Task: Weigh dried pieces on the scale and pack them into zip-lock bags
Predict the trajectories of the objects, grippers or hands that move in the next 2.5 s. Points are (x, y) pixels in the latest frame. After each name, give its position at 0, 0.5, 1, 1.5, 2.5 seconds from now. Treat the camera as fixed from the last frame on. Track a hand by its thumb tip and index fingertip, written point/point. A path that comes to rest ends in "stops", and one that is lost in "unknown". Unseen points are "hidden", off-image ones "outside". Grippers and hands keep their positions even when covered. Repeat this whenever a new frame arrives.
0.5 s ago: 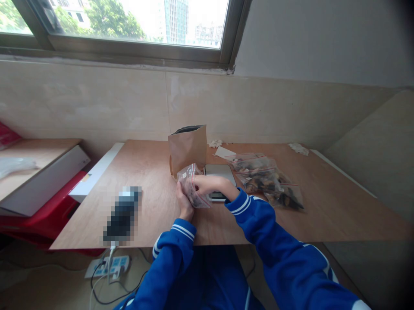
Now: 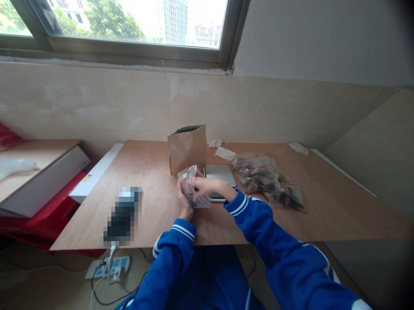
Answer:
pinch of dried brown pieces: hidden hidden (191, 177) (203, 139) hidden

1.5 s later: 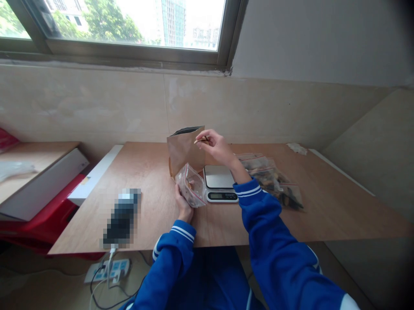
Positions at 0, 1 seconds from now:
right hand: (197, 143)/(197, 139) (187, 127)/(190, 138)

